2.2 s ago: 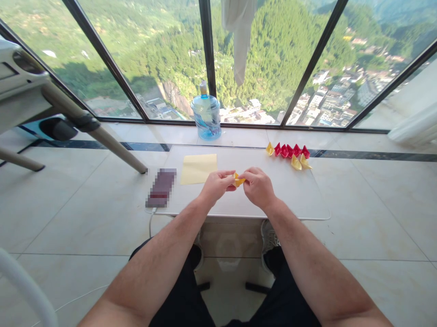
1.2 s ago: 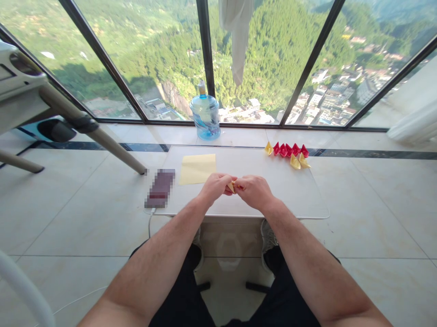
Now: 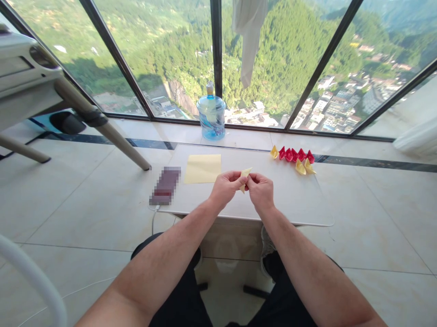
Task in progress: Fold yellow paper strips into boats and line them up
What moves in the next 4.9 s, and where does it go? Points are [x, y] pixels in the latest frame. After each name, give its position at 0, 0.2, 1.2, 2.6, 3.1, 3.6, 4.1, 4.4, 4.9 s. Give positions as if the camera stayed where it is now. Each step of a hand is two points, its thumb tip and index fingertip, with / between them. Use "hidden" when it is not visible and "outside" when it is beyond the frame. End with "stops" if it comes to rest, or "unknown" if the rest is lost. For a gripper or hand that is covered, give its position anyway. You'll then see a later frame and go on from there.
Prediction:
left hand: [250, 177]/[249, 177] [251, 178]/[250, 178] [247, 175]/[246, 172] [238, 171]/[239, 174] [235, 170]/[236, 173] [242, 180]/[242, 175] [242, 176]/[240, 177] stops
right hand: [244, 175]/[242, 178] [245, 174]/[243, 179] [241, 177]/[239, 182] [236, 181]/[237, 191] [241, 178]/[240, 186] [247, 178]/[243, 180] [244, 177]/[240, 177] [244, 180]/[241, 184] [241, 181]/[241, 189]

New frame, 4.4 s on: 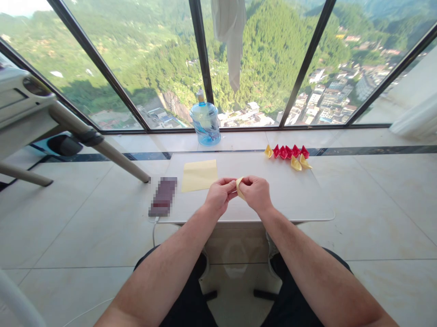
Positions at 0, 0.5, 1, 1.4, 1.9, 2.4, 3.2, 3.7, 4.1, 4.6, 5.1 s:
yellow paper boat: [239, 186] [237, 189] [233, 182] [233, 182] [231, 183] [230, 184] [291, 161] [289, 165] stops
left hand: [239, 181]/[236, 182] [237, 180]/[234, 181] [232, 176]/[231, 179] [232, 175]/[231, 177] [230, 178]/[225, 176] [229, 179]/[226, 177] [243, 185]/[240, 184] [245, 186]/[242, 185] [245, 187]/[242, 186] [242, 190]/[241, 190] [207, 187]/[208, 182]
right hand: [239, 183]/[238, 187] [237, 184]/[237, 192] [235, 187]/[237, 192] [236, 186]/[237, 193] [237, 190]/[235, 193] [238, 190]/[237, 194] [296, 171]/[294, 171] [295, 172]/[293, 173] [293, 173]/[292, 171] [261, 179]/[263, 184] [222, 177]/[218, 173]

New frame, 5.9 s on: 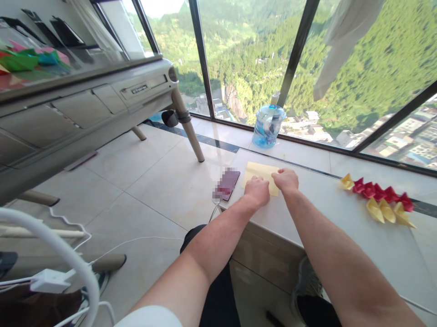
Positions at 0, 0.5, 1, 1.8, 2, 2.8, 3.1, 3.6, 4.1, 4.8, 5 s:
yellow paper sheet: [262, 177] [261, 177] [263, 176] [271, 174] [270, 174] [311, 200] [312, 192] [321, 189] [320, 193] stops
left hand: [265, 191]/[266, 189] [265, 192]/[266, 189] [266, 192]/[266, 189] [278, 196]/[276, 192] [277, 198]/[275, 194] [298, 193]/[296, 189] [294, 188]/[294, 184] [295, 181]/[298, 183] [303, 186]/[295, 186] stops
right hand: [274, 176]/[278, 172] [275, 176]/[277, 173] [277, 177]/[278, 173] [284, 174]/[282, 175] [284, 174]/[282, 174] [326, 202]/[324, 205] [329, 214]/[325, 190] [333, 197]/[330, 195] [330, 200]/[329, 199] stops

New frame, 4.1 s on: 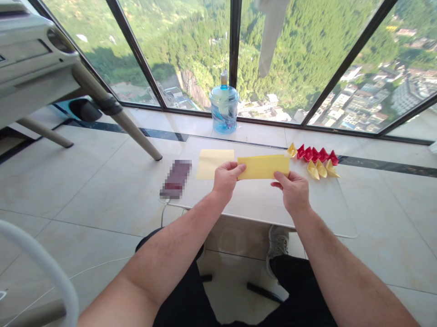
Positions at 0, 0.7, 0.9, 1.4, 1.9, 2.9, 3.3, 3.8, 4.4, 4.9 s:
yellow paper sheet: [263, 167] [263, 168] [264, 167] [261, 184] [263, 197] [257, 188] [257, 189] [254, 192] [257, 190] [260, 184]
left hand: [248, 164]/[244, 165] [247, 163]/[243, 168] [247, 164]/[243, 169] [250, 170]/[245, 174] [259, 179]/[250, 182] [256, 166]/[253, 169] [256, 166]/[252, 169] [255, 166]/[251, 170] [256, 166]/[252, 173] [259, 172]/[252, 179]
right hand: [275, 172]/[275, 172] [274, 173]/[275, 172] [273, 173]/[275, 171] [270, 170]/[272, 161] [256, 176]/[259, 182] [263, 167]/[264, 173] [262, 167]/[264, 173] [260, 168]/[262, 174] [264, 167]/[266, 173] [272, 163]/[274, 170]

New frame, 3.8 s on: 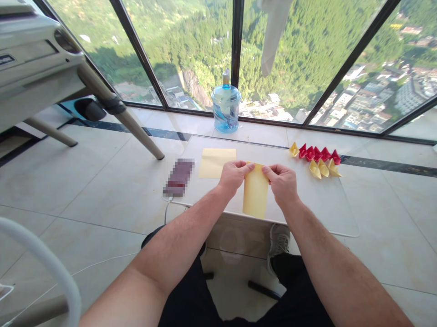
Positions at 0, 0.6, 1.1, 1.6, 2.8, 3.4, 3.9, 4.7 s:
yellow paper sheet: [256, 191] [258, 188] [261, 183] [268, 177] [260, 180] [254, 179] [259, 185] [259, 195]
left hand: [257, 165]/[253, 169] [258, 165]/[254, 172] [261, 170]/[254, 177] [262, 179]/[256, 184] [251, 174]/[251, 179] [244, 170]/[245, 174] [257, 176]/[254, 177] [255, 187]/[259, 187]
right hand: [262, 167]/[264, 173] [266, 165]/[268, 172] [274, 162]/[276, 169] [284, 159]/[285, 165] [268, 169]/[270, 157] [281, 172]/[279, 174] [262, 177]/[261, 182] [263, 184]/[265, 185]

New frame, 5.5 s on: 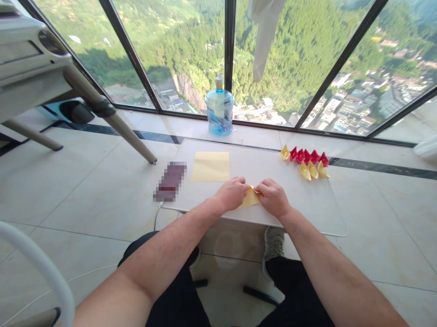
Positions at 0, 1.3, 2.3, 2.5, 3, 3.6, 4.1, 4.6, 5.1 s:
left hand: [247, 191]/[247, 194] [247, 191]/[251, 193] [246, 191]/[245, 195] [247, 191]/[246, 195] [247, 193]/[249, 193] [247, 193]/[251, 194] [247, 195]/[249, 193] [249, 197]/[247, 191] [251, 200]/[253, 193]
right hand: [258, 190]/[255, 194] [258, 197]/[249, 195] [257, 198]/[251, 197] [256, 199]/[250, 198] [259, 200]/[249, 197] [259, 200]/[255, 203] [259, 200]/[253, 204] [259, 200]/[255, 204] [262, 202]/[256, 203]

